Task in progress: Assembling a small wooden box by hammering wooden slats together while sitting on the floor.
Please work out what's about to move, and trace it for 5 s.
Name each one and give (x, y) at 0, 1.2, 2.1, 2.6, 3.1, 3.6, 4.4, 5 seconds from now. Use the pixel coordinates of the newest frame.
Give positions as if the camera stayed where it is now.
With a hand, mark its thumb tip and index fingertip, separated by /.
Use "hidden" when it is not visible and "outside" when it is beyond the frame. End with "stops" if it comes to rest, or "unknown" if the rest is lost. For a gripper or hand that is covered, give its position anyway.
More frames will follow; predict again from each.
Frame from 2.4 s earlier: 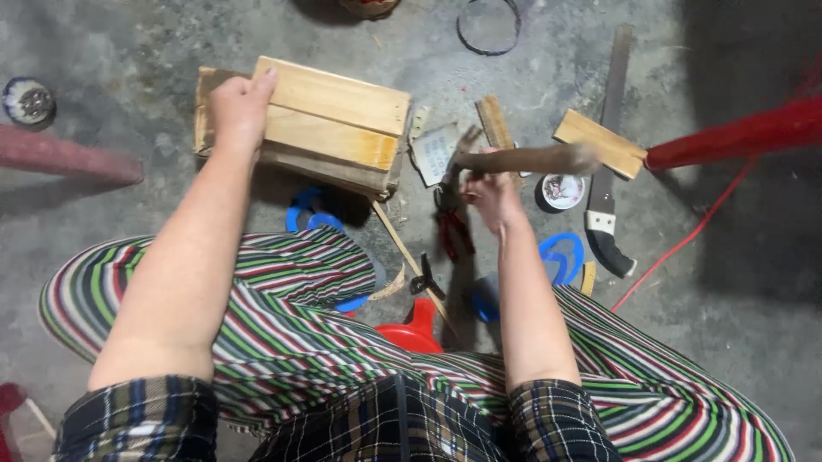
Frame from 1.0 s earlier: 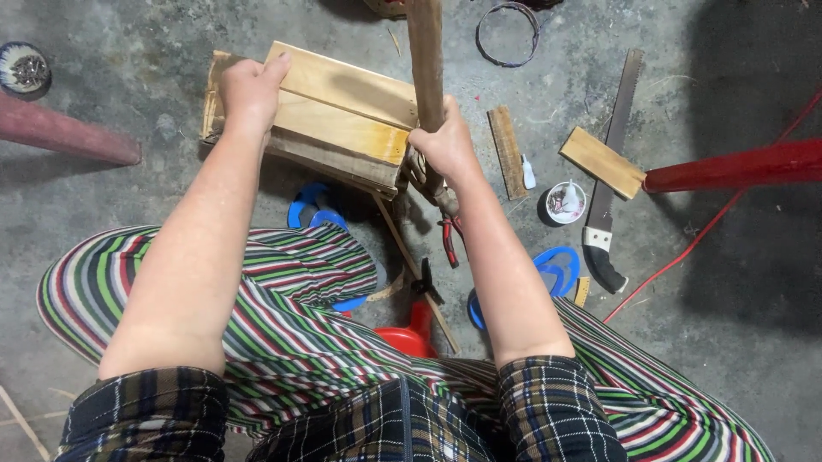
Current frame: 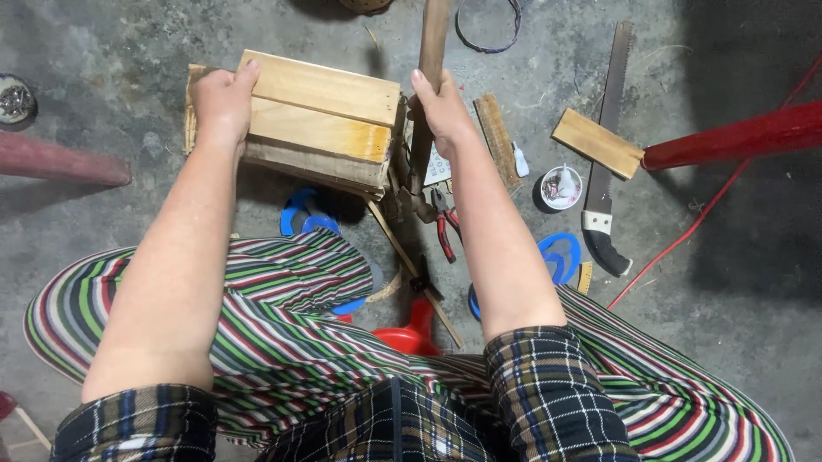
wooden slat box frame: (319, 121) (326, 122) (326, 128) (311, 131) (347, 118) (368, 129) (356, 161) (360, 142)
claw hammer with wooden handle: (424, 122) (505, 180) (498, 190) stops
yellowish wooden slat: hidden hidden hidden hidden (359, 95) (393, 81) (368, 124) (366, 88)
left hand: (254, 64)/(241, 95) (262, 68)/(249, 97) (263, 77)/(255, 94) (245, 78)/(239, 94) (274, 84)/(269, 87) (290, 154)/(293, 135) (286, 71)/(317, 101) (291, 101)/(295, 102)
right hand: (413, 71)/(421, 70) (520, 160)/(509, 169) (388, 161)/(395, 164) (375, 170)/(385, 166) (429, 148)/(437, 142) (445, 132)/(459, 137) (433, 168)/(438, 168) (431, 164)/(452, 131)

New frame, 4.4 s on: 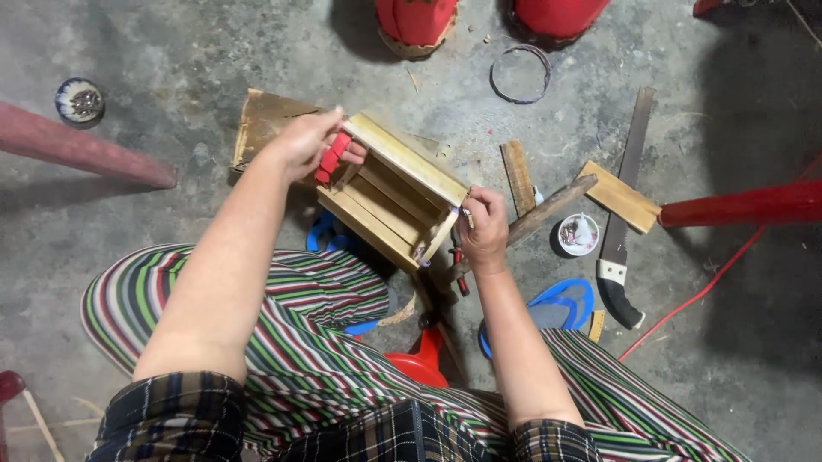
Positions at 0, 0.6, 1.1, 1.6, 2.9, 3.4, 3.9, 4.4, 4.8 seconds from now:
wooden slat box frame: (390, 190) (396, 173) (394, 175) (395, 169) (387, 179) (386, 178) (388, 178) (396, 169) (393, 171)
yellowish wooden slat: (406, 158) (408, 126) (401, 141) (403, 145) (390, 165) (387, 166) (387, 168) (393, 164) (388, 169)
left hand: (340, 106)/(362, 134) (339, 131)/(342, 132) (333, 133)/(343, 131) (336, 123)/(350, 119) (329, 129)/(342, 125) (325, 133)/(336, 129) (324, 131)/(331, 125) (321, 138)/(326, 132) (323, 136)/(326, 134)
right hand: (461, 204)/(465, 204) (459, 200)/(482, 172) (491, 162)/(489, 150) (465, 171)/(471, 184) (451, 209)/(480, 189) (456, 208)/(467, 193) (459, 211)/(470, 196) (466, 193)/(477, 180) (457, 199)/(468, 192)

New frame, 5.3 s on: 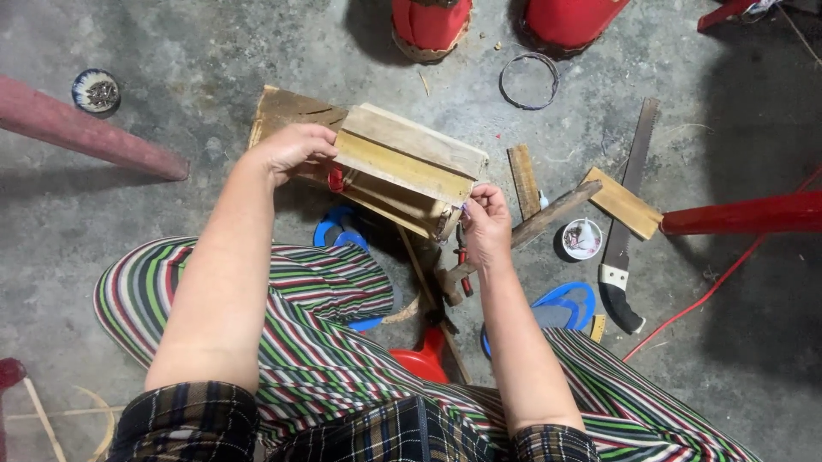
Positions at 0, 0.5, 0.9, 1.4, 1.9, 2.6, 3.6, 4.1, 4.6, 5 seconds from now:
wooden slat box frame: (407, 169) (405, 172) (406, 171) (399, 174) (404, 152) (399, 165) (397, 165) (401, 160) (407, 146) (407, 132)
yellowish wooden slat: (403, 167) (400, 169) (401, 168) (390, 186) (394, 181) hidden hidden (334, 190) (339, 188) (355, 178)
left hand: (340, 153)/(342, 140) (344, 142)/(340, 142) (344, 143)/(338, 144) (359, 122)/(349, 136) (353, 143)/(357, 135) (338, 202)/(321, 192) (353, 144)/(344, 155) (361, 123)/(360, 136) (363, 109)/(357, 124) (366, 91)/(361, 110)
right hand: (468, 200)/(477, 193) (466, 199)/(476, 192) (464, 200)/(473, 193) (456, 215)/(463, 207) (457, 214)/(465, 188) (468, 201)/(464, 200) (467, 195)/(466, 193) (470, 181)/(469, 179) (357, 220)/(369, 190) (357, 195)/(362, 198)

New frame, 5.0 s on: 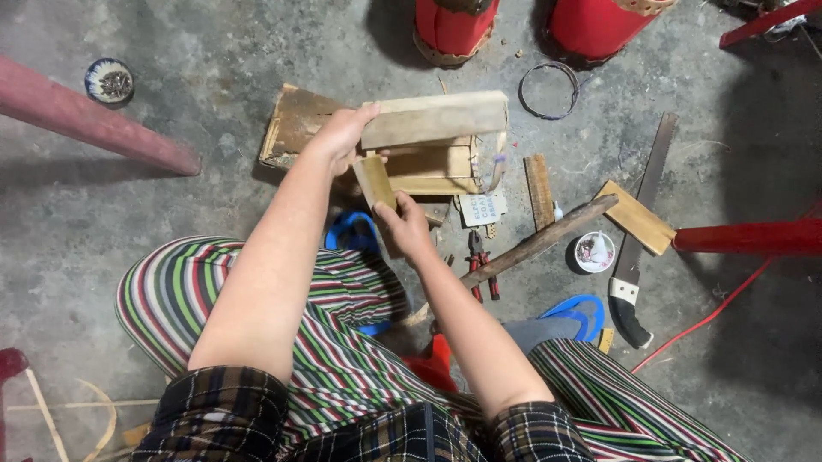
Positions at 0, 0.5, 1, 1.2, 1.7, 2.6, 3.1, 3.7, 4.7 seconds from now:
wooden slat box frame: (432, 144) (436, 144) (436, 145) (436, 146) (434, 143) (429, 146) (434, 165) (421, 201) (425, 177)
yellowish wooden slat: (375, 186) (392, 197) (395, 200) (391, 201) (394, 197) (401, 190) (419, 171) (425, 153) (400, 153)
left hand: (394, 101)/(385, 118) (383, 113)/(367, 128) (381, 121)/(365, 133) (378, 124)/(362, 136) (379, 115)/(361, 148) (383, 176)/(386, 166) (386, 156)/(396, 156) (397, 150)/(399, 128) (374, 138)/(383, 134)
right hand: (377, 203)/(381, 206) (382, 223)/(404, 199) (382, 225)/(398, 209) (390, 231)/(413, 205) (387, 225)/(409, 198) (399, 215)/(416, 182) (427, 198)/(436, 158) (430, 190)/(439, 148) (400, 185)/(416, 139)

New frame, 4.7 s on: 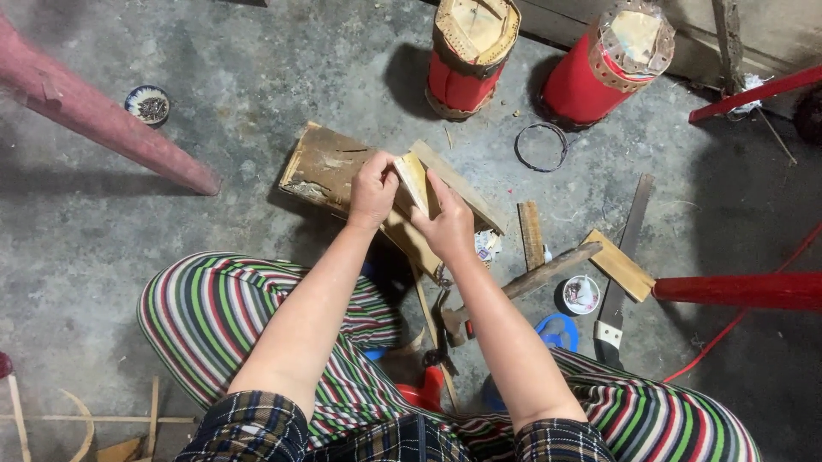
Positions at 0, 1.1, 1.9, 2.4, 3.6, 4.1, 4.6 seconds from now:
yellowish wooden slat: (414, 182) (413, 182) (427, 180) (428, 189) (428, 195) stops
left hand: (392, 168)/(400, 165) (373, 171)/(385, 153) (367, 158)/(372, 161) (372, 156)/(375, 162) (374, 155)/(383, 151) stops
right hand: (412, 211)/(429, 172) (436, 210)/(425, 173) (497, 216)/(507, 191) (474, 225)/(492, 200) (472, 231)/(494, 198) stops

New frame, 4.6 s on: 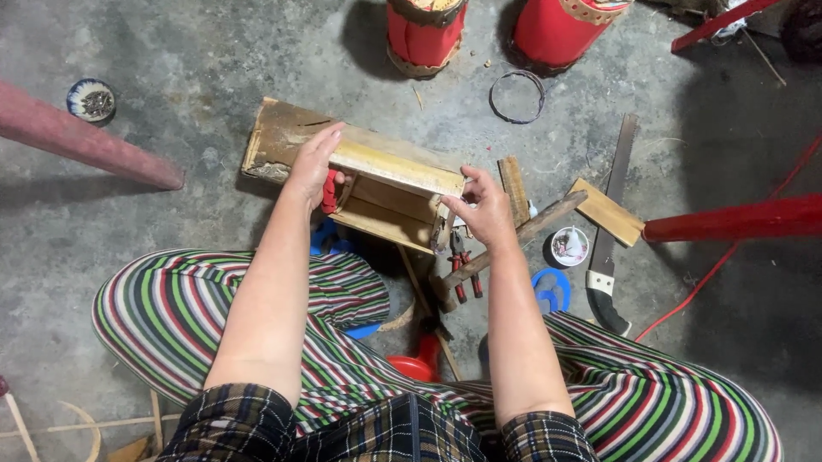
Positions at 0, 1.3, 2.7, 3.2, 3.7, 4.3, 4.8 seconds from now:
wooden slat box frame: (394, 187) (381, 167) (379, 165) (377, 164) (381, 165) (380, 155) (380, 153)
yellowish wooden slat: (397, 168) (381, 156) (376, 153) (376, 152) (380, 151) (380, 142) (381, 141)
left hand: (337, 132)/(338, 122) (317, 118)/(322, 99) (313, 118)/(316, 120) (313, 130)/(311, 126) (309, 130)/(295, 122) (420, 165)/(415, 176) (431, 164)/(423, 175)
right hand: (448, 200)/(468, 167) (430, 194)/(452, 157) (427, 193)/(448, 158) (428, 193)/(447, 157) (432, 194)/(452, 153) (454, 183)/(453, 148) (445, 180)/(458, 149)

